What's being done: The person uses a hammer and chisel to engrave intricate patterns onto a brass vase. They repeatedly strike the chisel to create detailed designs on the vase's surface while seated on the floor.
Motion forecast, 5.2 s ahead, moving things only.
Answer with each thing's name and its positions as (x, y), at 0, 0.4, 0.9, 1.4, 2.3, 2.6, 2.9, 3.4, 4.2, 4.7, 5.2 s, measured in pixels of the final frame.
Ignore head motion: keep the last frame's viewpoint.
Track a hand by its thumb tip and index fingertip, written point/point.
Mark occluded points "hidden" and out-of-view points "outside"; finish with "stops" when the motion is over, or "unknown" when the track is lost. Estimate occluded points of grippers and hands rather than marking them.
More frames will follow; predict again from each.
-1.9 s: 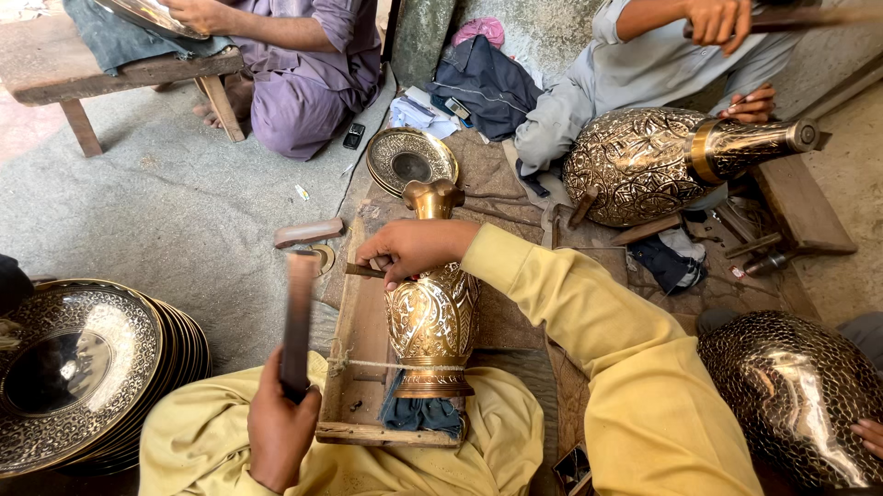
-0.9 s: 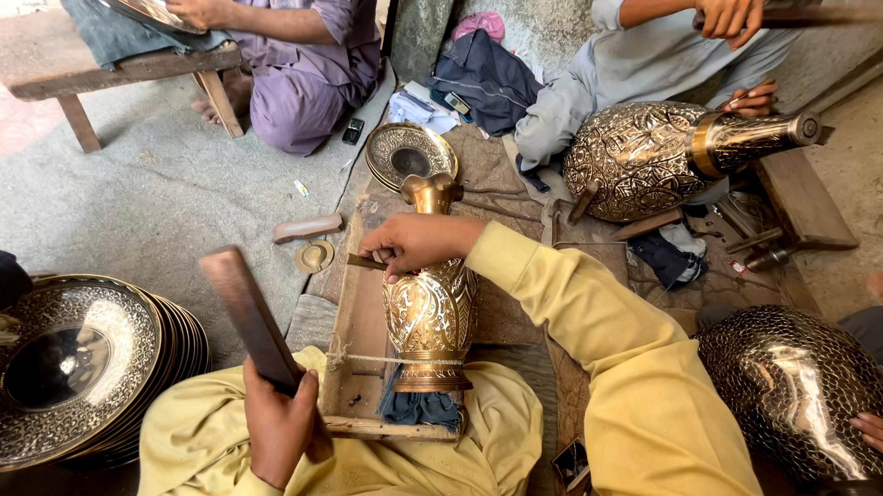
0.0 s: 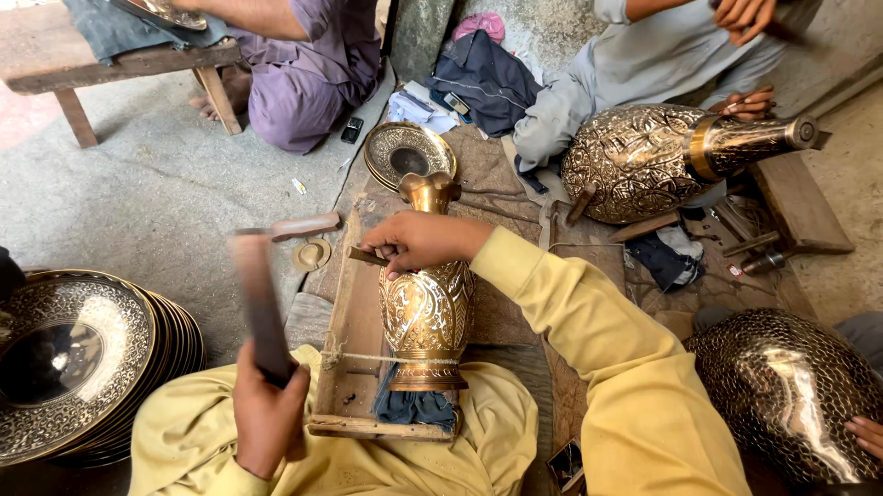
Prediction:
wooden striking stick: (269, 338) (290, 320) (287, 309) (281, 299) (287, 284) (283, 268) (259, 250) (270, 241) (298, 256) (300, 253) (313, 230)
small metal chisel: (370, 256) (373, 251) (378, 250) (385, 248) (390, 241) (394, 241) (397, 238) (399, 238) (405, 234) (409, 233) (418, 228)
left hand: (303, 362)/(271, 333) (291, 363)/(270, 317) (285, 354)/(270, 303) (284, 338)/(265, 289) (274, 310)/(274, 264) (288, 306)/(269, 253) (289, 293)/(267, 264) (288, 288)/(267, 245) (282, 277)/(293, 233) (291, 269)/(300, 225) (306, 254)/(313, 208)
right hand: (389, 277)/(368, 257) (392, 274)/(369, 251) (395, 273)/(371, 248) (397, 273)/(376, 243) (398, 270)/(388, 247) (401, 267)/(398, 248) (401, 268)/(395, 243) (402, 268)/(397, 243) (406, 266)/(402, 244) (407, 264)/(403, 244) (414, 257)/(414, 243)

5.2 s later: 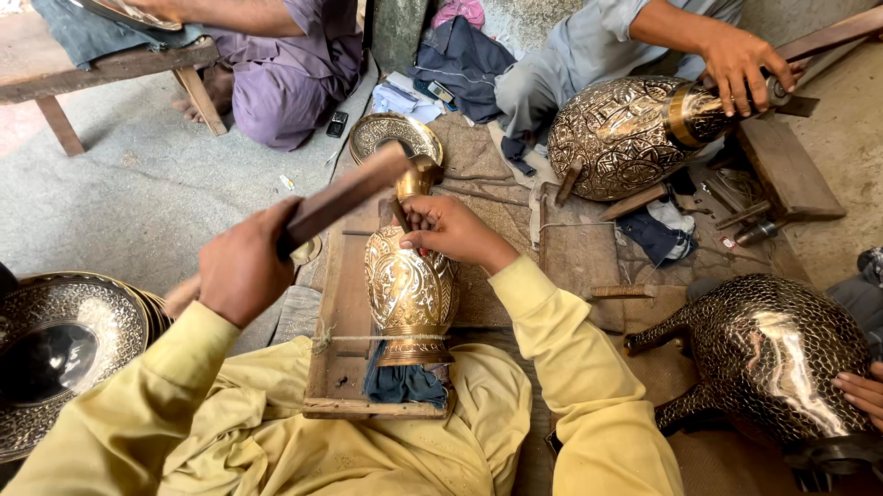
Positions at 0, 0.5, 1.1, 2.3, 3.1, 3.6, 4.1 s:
wooden striking stick: (298, 225) (304, 218) (293, 176) (318, 176) (323, 149) (342, 139) (351, 134)
small metal chisel: (402, 216) (406, 218) (408, 219) (416, 218) (422, 216) (426, 215) (429, 215)
left hand: (294, 248)/(297, 203) (287, 241)/(304, 193) (311, 229)/(294, 180) (315, 230)/(312, 178) (324, 209)/(321, 149) (335, 191)/(337, 135) (339, 184)/(345, 124)
right hand: (400, 245)/(399, 231) (403, 242)/(401, 230) (405, 245)/(401, 227) (412, 244)/(406, 226) (414, 243)/(413, 228) (417, 239)/(417, 224) (420, 238)/(421, 223)

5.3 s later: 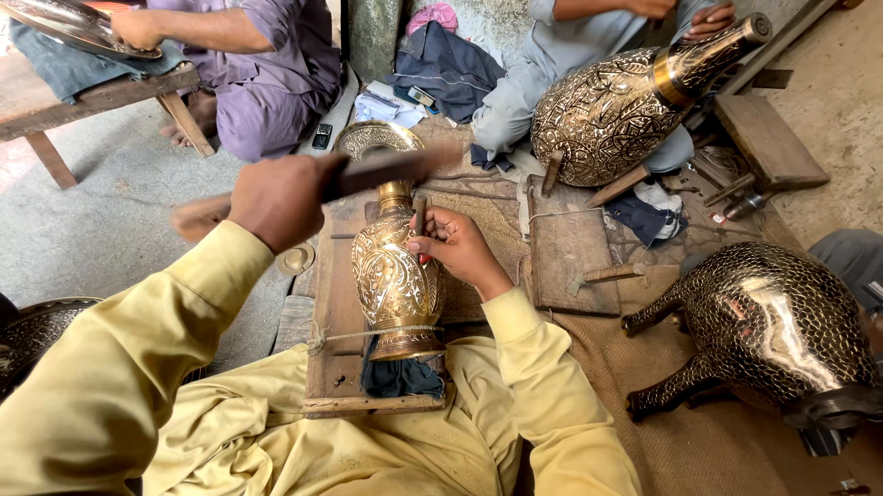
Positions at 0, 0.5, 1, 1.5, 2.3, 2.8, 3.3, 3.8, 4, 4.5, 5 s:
wooden striking stick: (326, 183) (319, 192) (315, 197) (322, 196) (330, 193) (323, 182) (362, 148) (369, 144) (347, 164) (343, 172) (341, 178)
small metal chisel: (419, 219) (420, 221) (420, 224) (423, 224) (426, 228) (429, 226) (431, 225) (435, 227) stops
left hand: (315, 195)/(342, 174) (320, 192)/(340, 183) (319, 194)/(338, 187) (333, 188)/(349, 182) (343, 184)/(351, 184) (335, 183)/(357, 173) (343, 178)/(363, 134) (347, 176)/(365, 144) (342, 174)/(362, 165) (348, 172)/(371, 165) (360, 179)/(371, 176)
right hand: (409, 245)/(410, 231) (412, 245)/(412, 232) (411, 243)/(413, 231) (412, 244)/(415, 232) (414, 243)/(418, 231) (416, 244)/(419, 233) (420, 245)/(423, 233) stops

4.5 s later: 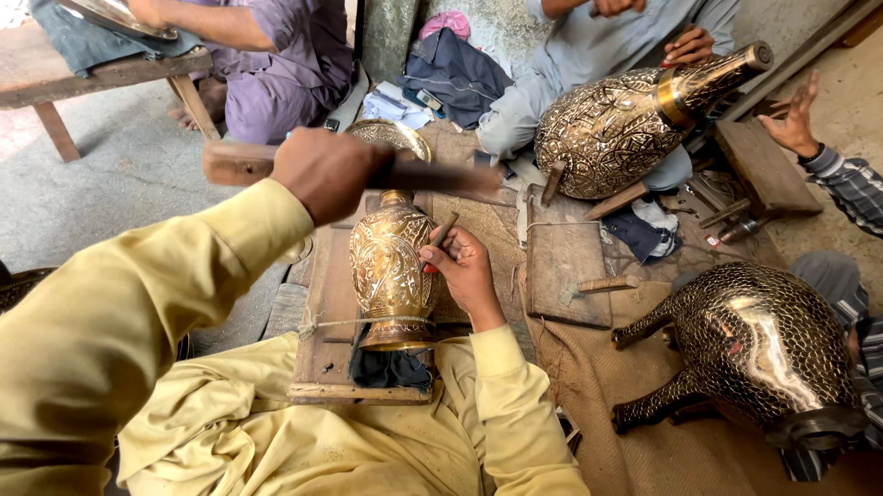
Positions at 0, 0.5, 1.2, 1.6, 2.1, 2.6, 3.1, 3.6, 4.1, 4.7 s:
wooden striking stick: (353, 169) (351, 176) (384, 178) (364, 169) (357, 175) (353, 193) (358, 198) (408, 178) (418, 162) (372, 197)
small metal chisel: (443, 231) (444, 234) (445, 236) (446, 238) (447, 241) (446, 247) (446, 247) (449, 248) (450, 254) (451, 255)
left hand: (358, 170)/(381, 165) (370, 178)/(381, 176) (375, 182)/(393, 168) (372, 176)/(387, 173) (379, 176)/(382, 178) (383, 186)/(386, 180) (378, 193)/(388, 186) (384, 193)/(400, 175) (392, 195)/(406, 157) (364, 201)/(395, 165)
right hand: (425, 251)/(430, 240) (426, 251)/(431, 241) (427, 254)/(432, 244) (427, 255)/(433, 246) (427, 258)/(433, 248) (427, 260)/(432, 251) (427, 263)/(433, 253) (429, 265)/(435, 255) stops

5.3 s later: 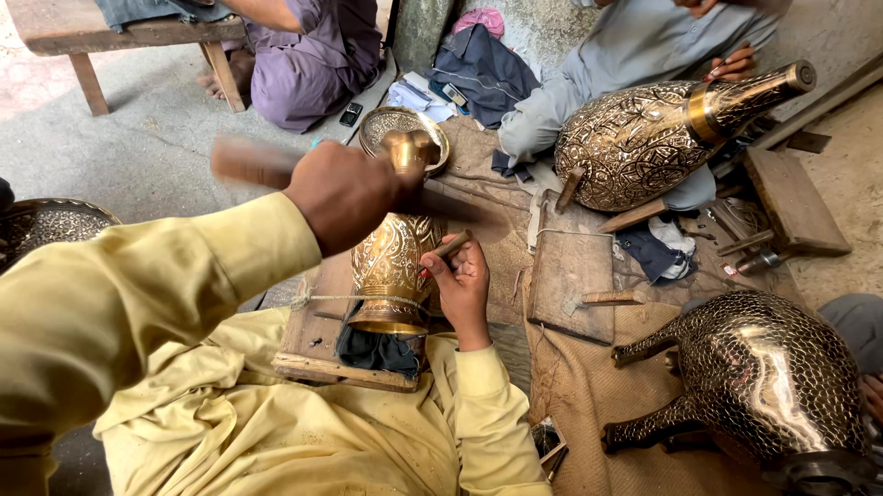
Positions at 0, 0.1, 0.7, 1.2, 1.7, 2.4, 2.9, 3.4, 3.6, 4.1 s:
wooden striking stick: (362, 186) (369, 171) (415, 171) (384, 186) (360, 199) (363, 235) (409, 222) (395, 254) (314, 283) (312, 253)
small metal chisel: (451, 245) (452, 245) (450, 249) (451, 251) (452, 253) (452, 258) (449, 261) (445, 275) (442, 262) (433, 229)
left hand: (390, 186)/(403, 171) (397, 174)/(406, 162) (386, 188)/(410, 164) (383, 195)/(405, 173) (388, 211)/(402, 190) (370, 233)/(393, 199) (367, 246)/(401, 188) (356, 275)/(382, 212) (303, 288)/(331, 242) (291, 283)/(298, 226)
right hand: (428, 258)/(443, 245) (428, 258)/(443, 244) (426, 260)/(441, 246) (428, 266)/(442, 250) (426, 268)/(442, 253) (429, 272)/(441, 257) (429, 275)/(439, 264) (427, 280)/(430, 270) (434, 272)/(442, 265) (415, 247)/(426, 219)

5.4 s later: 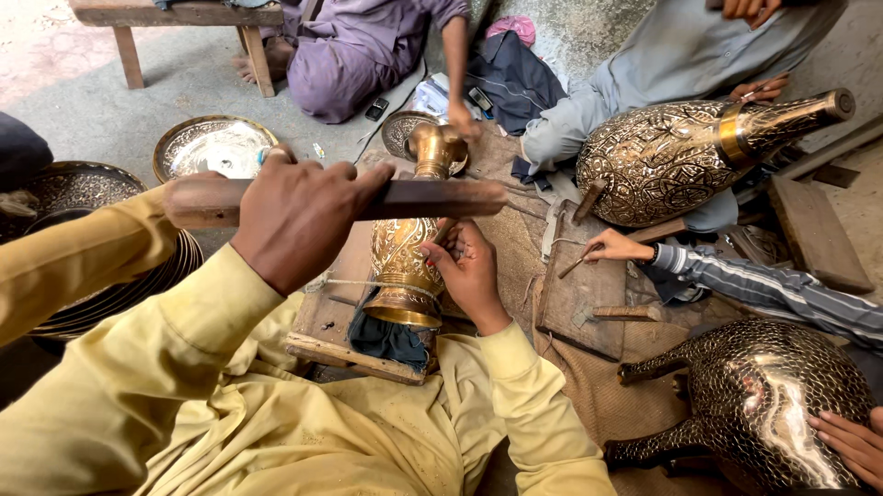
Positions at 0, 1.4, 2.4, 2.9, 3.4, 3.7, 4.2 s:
wooden striking stick: (338, 201) (347, 202) (350, 241) (357, 248) stops
small metal chisel: (444, 234) (435, 233) (430, 240) (428, 248) (433, 248) (428, 252) (431, 257)
left hand: (345, 195)/(382, 165) (323, 244)/(330, 171) (326, 280)/(331, 211) (332, 292)/(336, 225) (327, 285)/(335, 227) (341, 285)/(338, 227) (341, 284)/(339, 228)
right hand: (425, 245)/(435, 231) (419, 254)/(426, 238) (420, 261)/(424, 243) (419, 267)/(427, 252) (420, 266)/(424, 251) (421, 269)/(424, 254) (423, 272)/(426, 262)

